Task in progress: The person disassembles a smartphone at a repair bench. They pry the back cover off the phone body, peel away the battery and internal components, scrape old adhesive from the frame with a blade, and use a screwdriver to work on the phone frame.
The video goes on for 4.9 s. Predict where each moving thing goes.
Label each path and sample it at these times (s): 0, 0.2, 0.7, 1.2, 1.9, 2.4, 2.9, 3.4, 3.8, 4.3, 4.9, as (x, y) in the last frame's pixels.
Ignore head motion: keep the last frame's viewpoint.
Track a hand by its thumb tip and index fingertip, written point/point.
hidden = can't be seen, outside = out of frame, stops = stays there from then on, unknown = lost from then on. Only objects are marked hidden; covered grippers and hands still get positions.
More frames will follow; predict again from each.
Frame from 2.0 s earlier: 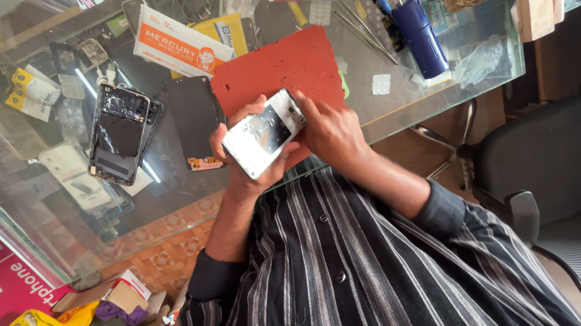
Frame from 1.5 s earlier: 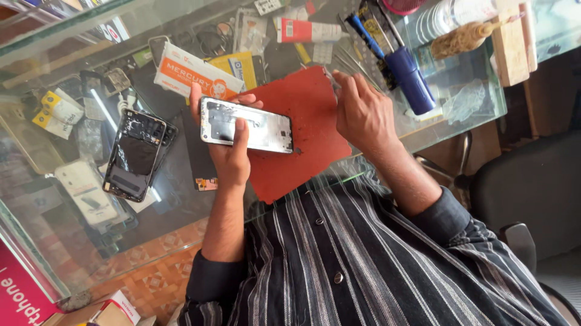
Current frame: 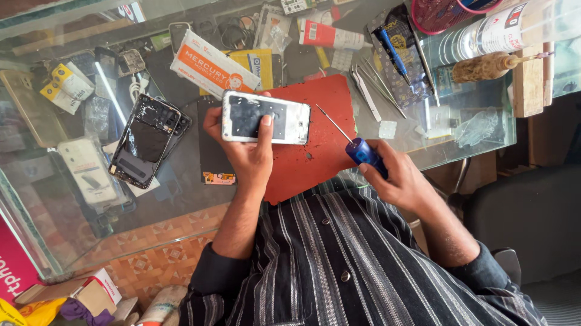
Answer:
white and black phone frame: (266, 119) (253, 124) (263, 133) (265, 134) (261, 134) (268, 139) (278, 147) (291, 155) (300, 165) (295, 166) (297, 176)
thick blue electric screwdriver: (366, 156) (365, 162) (364, 159) (367, 154) (368, 157) (364, 161) (359, 162) (355, 159) (353, 154) (353, 153) (359, 150)
left hand: (269, 117)/(228, 103) (259, 125)/(214, 118) (272, 134)/(229, 135) (266, 134)/(221, 126) (260, 134)/(216, 109) (267, 137)/(230, 107) (279, 143)/(249, 109) (291, 151)/(268, 115) (301, 158)/(282, 122) (296, 147)/(281, 116) (300, 154)/(294, 123)
right hand: (363, 169)/(363, 149) (361, 173)/(364, 147) (362, 169)/(366, 147) (364, 163)/(371, 140) (367, 167)/(369, 141) (365, 172)/(364, 145) (359, 174)/(359, 147) (354, 172)/(355, 145) (352, 166)/(355, 138) (352, 163)/(355, 137) (359, 158)/(360, 132)

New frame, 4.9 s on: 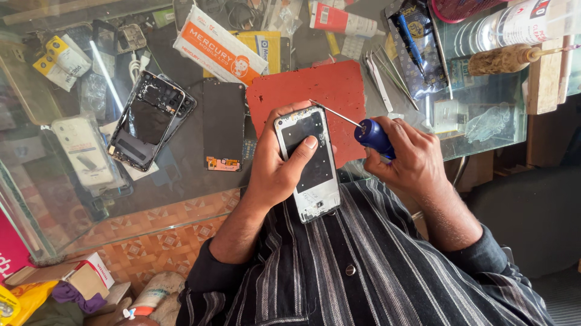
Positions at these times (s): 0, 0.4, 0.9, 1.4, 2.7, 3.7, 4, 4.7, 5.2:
white and black phone frame: (308, 163) (292, 141) (300, 139) (303, 145) (307, 165) (305, 174) (302, 168) (245, 133) (249, 133)
thick blue electric screwdriver: (374, 138) (370, 152) (364, 153) (372, 148) (380, 140) (394, 140) (385, 139) (373, 164) (378, 151)
left hand: (312, 140)/(307, 106) (291, 127)/(267, 92) (298, 131)/(268, 99) (301, 132)/(276, 99) (313, 144)/(306, 109) (315, 149)/(316, 114) (309, 145)/(305, 110) (232, 126)/(185, 103) (235, 125)/(186, 101)
right hand: (371, 147)/(375, 119) (368, 163)/(371, 134) (362, 164)/(367, 136) (368, 159)/(372, 132) (379, 150)/(382, 120) (385, 147)/(392, 119) (379, 147)/(385, 120) (374, 172)/(372, 144) (378, 162)/(376, 131)

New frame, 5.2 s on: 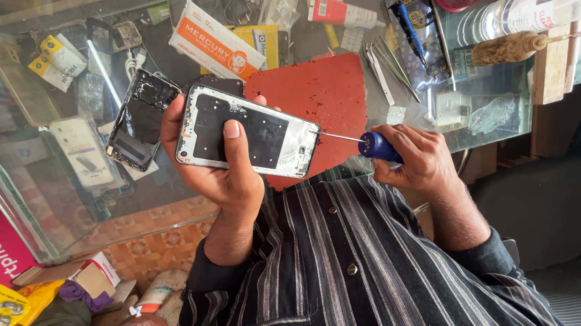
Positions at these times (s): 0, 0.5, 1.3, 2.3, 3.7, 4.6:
white and black phone frame: (248, 132) (251, 131) (261, 130) (305, 161) (297, 135) (274, 113)
thick blue electric screwdriver: (379, 148) (380, 145) (378, 146) (371, 135) (406, 89) (425, 88)
thin metal scraper blade: (380, 77) (380, 77) (380, 77) (380, 77) hidden (361, 61)
left hand: (233, 125)/(182, 102) (235, 120)/(188, 97) (248, 117)/(210, 89) (286, 128)/(294, 99) (303, 118)/(303, 91) (253, 122)/(245, 103)
right hand: (379, 158)/(377, 128) (379, 156)/(378, 127) (377, 156)/(376, 125) (369, 146)/(371, 115) (394, 100)/(412, 79) (371, 72)/(383, 62)

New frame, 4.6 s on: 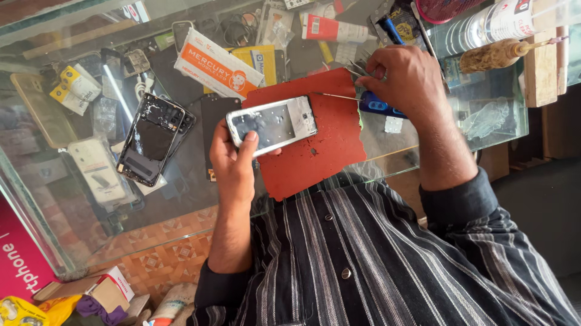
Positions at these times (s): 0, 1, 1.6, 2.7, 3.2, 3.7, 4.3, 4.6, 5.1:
white and black phone frame: (271, 126) (297, 132) (302, 131) (303, 128) (295, 127) stops
thin metal scraper blade: (354, 72) (339, 97) (315, 91) hidden (343, 158) (341, 168) hidden hidden hidden
left hand: (251, 135)/(244, 118) (299, 126)/(282, 128) (302, 124)/(280, 83) (304, 133)/(280, 78) (295, 132)/(268, 79) stops
right hand: (365, 82)/(375, 72) (336, 99)/(335, 91) (319, 98)/(314, 87) (323, 125)/(316, 111) (344, 162)/(344, 154) (341, 170)/(336, 162) (336, 168)/(328, 151) (333, 162)/(327, 147) (328, 147)/(323, 137)

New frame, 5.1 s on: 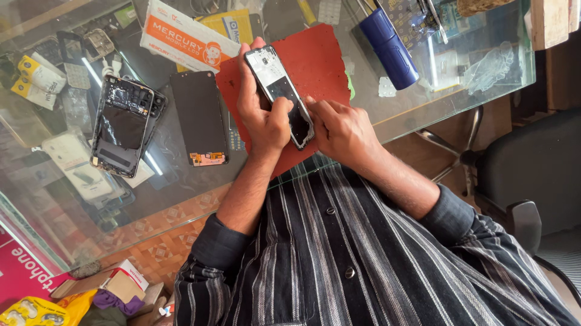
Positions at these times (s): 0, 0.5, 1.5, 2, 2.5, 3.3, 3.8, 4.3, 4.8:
right hand: (316, 118)/(310, 107) (315, 111)/(309, 101) (316, 108)/(309, 100) (310, 96)/(303, 85) (313, 97)/(311, 92) (307, 100)/(300, 83) (307, 95)/(298, 76) (298, 81)/(291, 65) (299, 76)/(293, 68)

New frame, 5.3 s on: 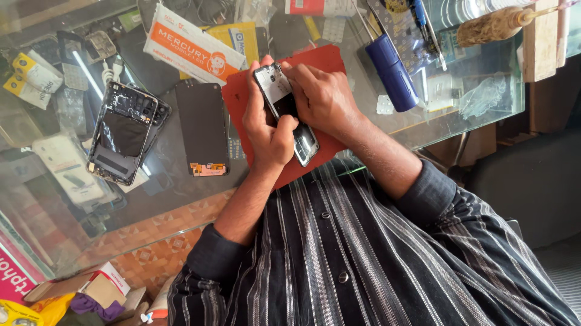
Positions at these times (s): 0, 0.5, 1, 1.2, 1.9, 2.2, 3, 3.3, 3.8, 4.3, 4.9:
left hand: (284, 119)/(257, 62) (283, 119)/(254, 61) (283, 116)/(253, 63) (283, 115)/(252, 62) (282, 117)/(252, 65) (282, 118)/(252, 67) (285, 112)/(255, 60) (284, 108)/(258, 55) (288, 111)/(259, 54) (286, 107)/(260, 51) (282, 101)/(257, 46)
right hand: (293, 80)/(288, 75) (299, 88)/(299, 81) (312, 118)/(310, 112) (310, 115)/(306, 105) (329, 159)/(326, 150) (328, 154)/(324, 143) (319, 125)/(320, 123) (305, 86)/(301, 82) (306, 81)/(303, 77) (298, 77)/(299, 72) (302, 79)/(300, 75)

